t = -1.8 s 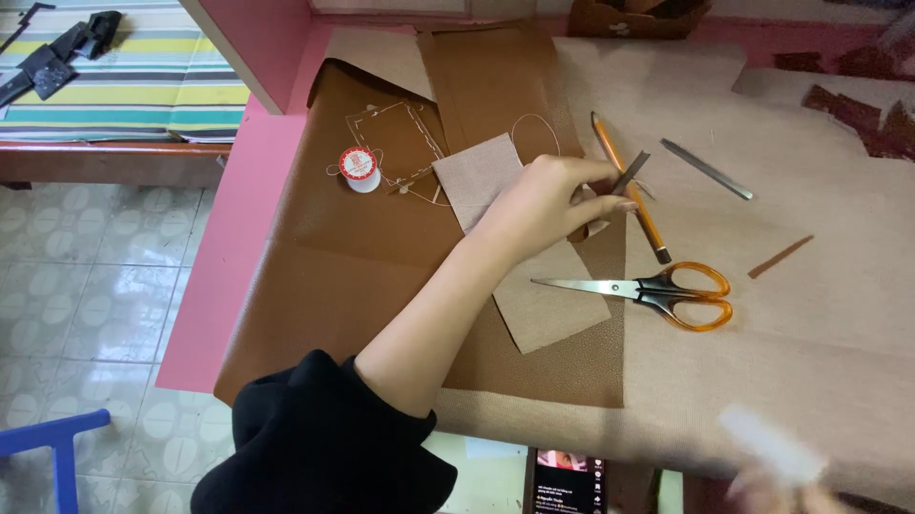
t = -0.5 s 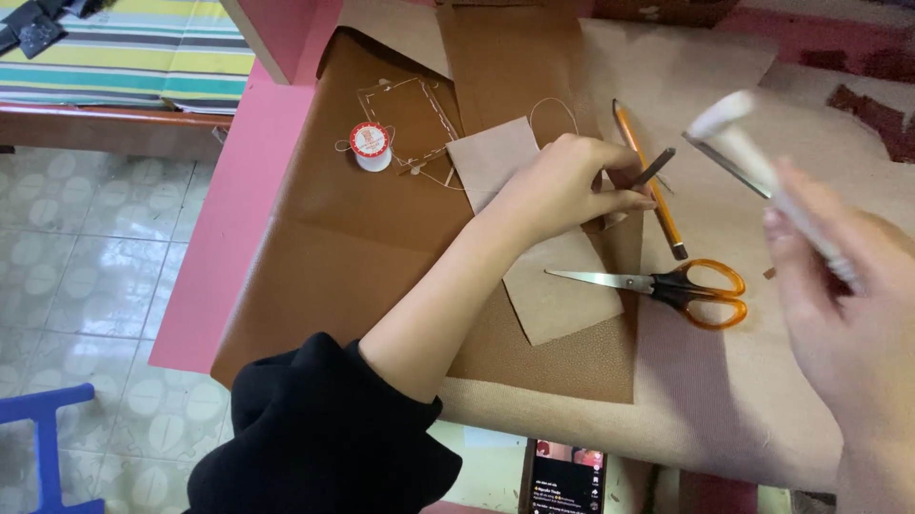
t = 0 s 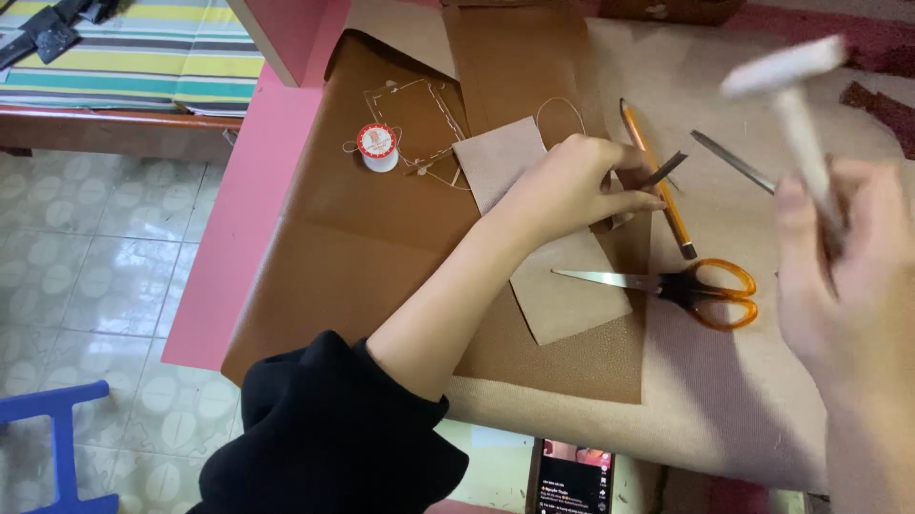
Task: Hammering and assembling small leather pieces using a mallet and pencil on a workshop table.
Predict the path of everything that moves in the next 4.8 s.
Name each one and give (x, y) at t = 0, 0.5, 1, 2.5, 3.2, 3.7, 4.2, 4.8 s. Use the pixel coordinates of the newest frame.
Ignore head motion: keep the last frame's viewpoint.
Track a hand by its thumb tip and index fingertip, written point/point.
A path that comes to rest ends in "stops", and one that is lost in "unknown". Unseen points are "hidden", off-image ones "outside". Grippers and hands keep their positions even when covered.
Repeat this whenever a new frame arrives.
white mallet: (795, 111) (709, 138) (682, 179) (668, 190) (668, 195) (662, 208) (612, 225) (623, 214)
left hand: (660, 208)/(643, 207) (655, 204)/(642, 197) (660, 209)/(658, 193) (656, 198)/(669, 170) (651, 205)/(668, 168) (654, 196)/(664, 161) (674, 175)/(672, 171) (672, 179)/(672, 173)
right hand: (793, 188)/(804, 196) (698, 162)/(709, 148) (687, 174)/(688, 157) (672, 170)/(680, 157) (671, 173)/(686, 160) (677, 219)/(695, 210) (625, 235)/(673, 228) (642, 222)/(688, 219)

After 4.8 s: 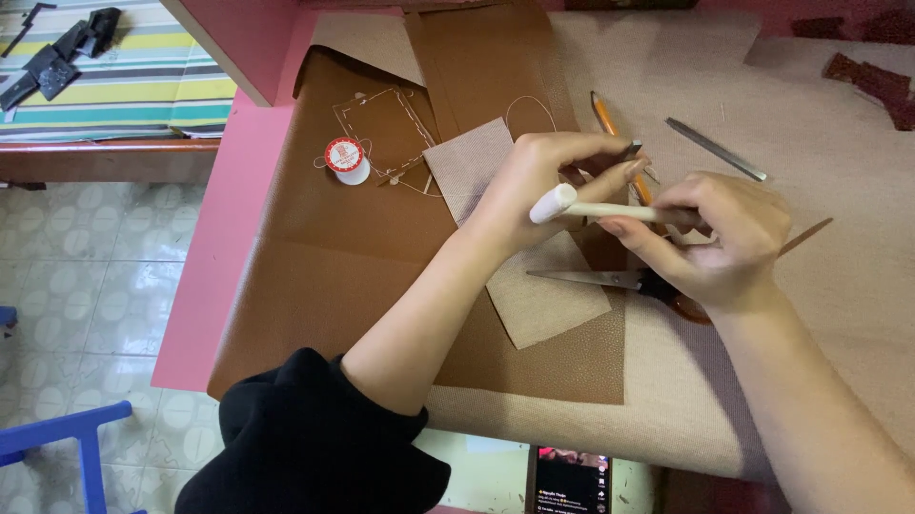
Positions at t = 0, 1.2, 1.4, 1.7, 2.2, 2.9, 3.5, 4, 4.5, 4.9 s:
white mallet: (590, 210) (593, 207) (589, 211) (583, 222) (714, 107) (688, 134) (706, 132) (726, 123) (717, 113) (742, 85)
left hand: (634, 172)/(637, 164) (638, 169)/(636, 169) (632, 172)/(636, 163) (636, 169)/(634, 165) (634, 173)/(637, 167) (632, 170)/(621, 179) (641, 176)/(603, 198) (640, 170)/(604, 199) (638, 168)/(589, 197) (640, 173)/(623, 182)
right hand: (609, 218)/(657, 211) (612, 214)/(662, 210) (604, 224)/(656, 214) (595, 236)/(653, 228) (728, 139)/(767, 173) (708, 149)/(759, 184) (726, 156)/(775, 176) (738, 152)/(784, 176) (740, 140)/(772, 162) (781, 128)/(750, 131)

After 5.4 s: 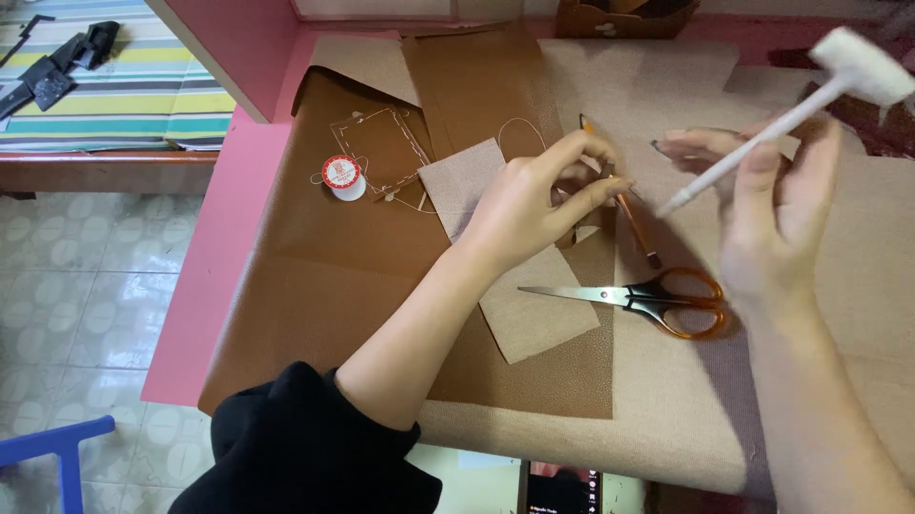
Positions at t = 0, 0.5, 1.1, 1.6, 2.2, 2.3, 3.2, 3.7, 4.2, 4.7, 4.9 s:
white mallet: (808, 107) (645, 156) (653, 158) (644, 159) (643, 164) (643, 164) (692, 160) (662, 166) (660, 164) (700, 150) (695, 151)
metal leather punch: (602, 173) (602, 173) (597, 169) (594, 169) (592, 179) (591, 181) (595, 190) stops
right hand: (765, 144)/(767, 118) (655, 188)/(649, 170) (660, 176)/(646, 186) (651, 177)/(632, 185) (653, 181)/(625, 170) (650, 179)/(625, 164) (699, 178)/(674, 181) (667, 185)/(654, 191) (666, 183)/(654, 178) (699, 174)/(679, 172) (692, 180)/(678, 183)

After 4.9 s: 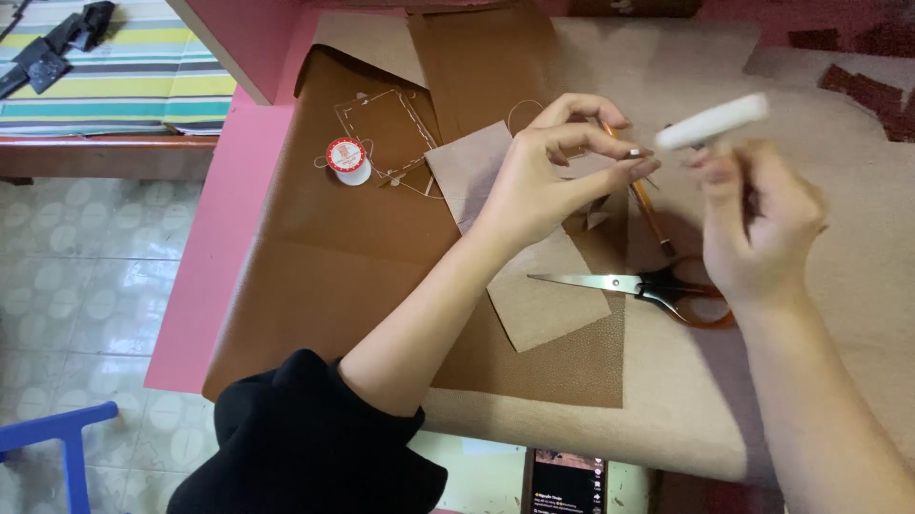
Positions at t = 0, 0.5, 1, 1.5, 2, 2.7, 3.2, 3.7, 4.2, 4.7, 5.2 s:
white mallet: (716, 134) (707, 140) (680, 140) (724, 119) (744, 120) (731, 118) (855, 181) (780, 186) (764, 186) (759, 190) (749, 189)
left hand: (643, 169)/(638, 163) (642, 170)/(636, 165) (643, 172)/(635, 164) (648, 171)/(637, 166) (649, 177)/(637, 174) (647, 176)/(630, 177) (647, 178)/(637, 176) (647, 178)/(635, 176) stops
right hand: (713, 165)/(696, 168) (705, 173)/(695, 172) (687, 163)/(675, 165) (739, 139)/(749, 153) (750, 143)/(747, 165) (733, 140)/(743, 170) (819, 215)/(823, 196) (778, 217)/(792, 201) (766, 220)/(780, 211) (763, 219)/(772, 213) (758, 221)/(764, 214)

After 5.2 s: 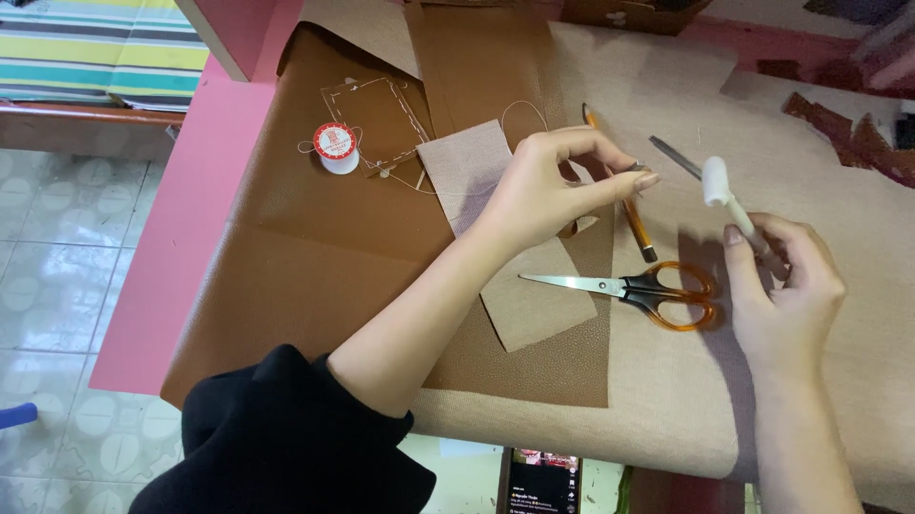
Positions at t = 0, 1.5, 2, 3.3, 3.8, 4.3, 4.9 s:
white mallet: (729, 201) (735, 202) (726, 152) (667, 180) (651, 187) (652, 180) (661, 176)
metal leather punch: (629, 171) (629, 171) (630, 172) (628, 178) (613, 181) stops
right hand: (736, 232)/(742, 226) (736, 237)/(747, 223) (749, 208)/(754, 183) (694, 238)/(695, 222) (659, 246)/(658, 230) (658, 241)/(661, 219) (658, 236)/(659, 219)

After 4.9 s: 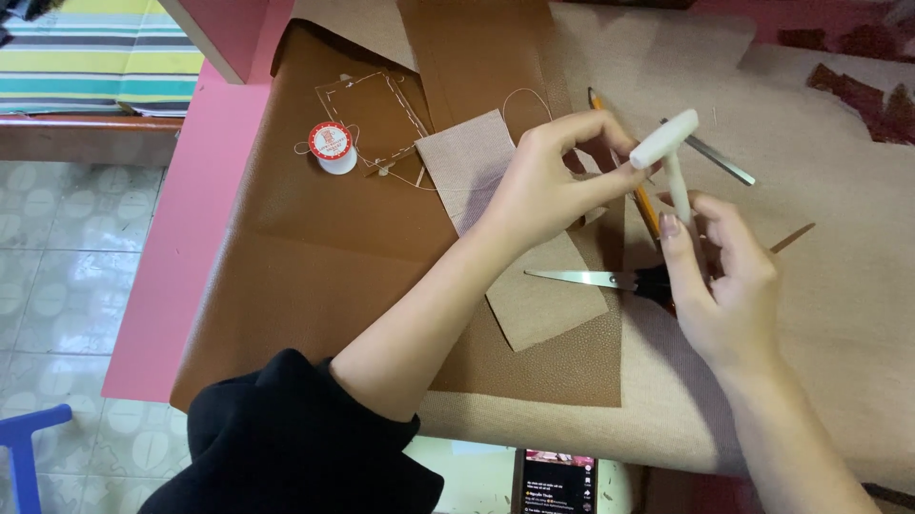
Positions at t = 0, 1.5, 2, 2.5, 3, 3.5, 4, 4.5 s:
white mallet: (671, 161) (657, 169) stops
left hand: (645, 173)/(630, 170) (635, 182)/(629, 169) (637, 176)/(634, 165) (639, 172)/(648, 164) (628, 169)/(643, 164) (639, 169)/(639, 165) stops

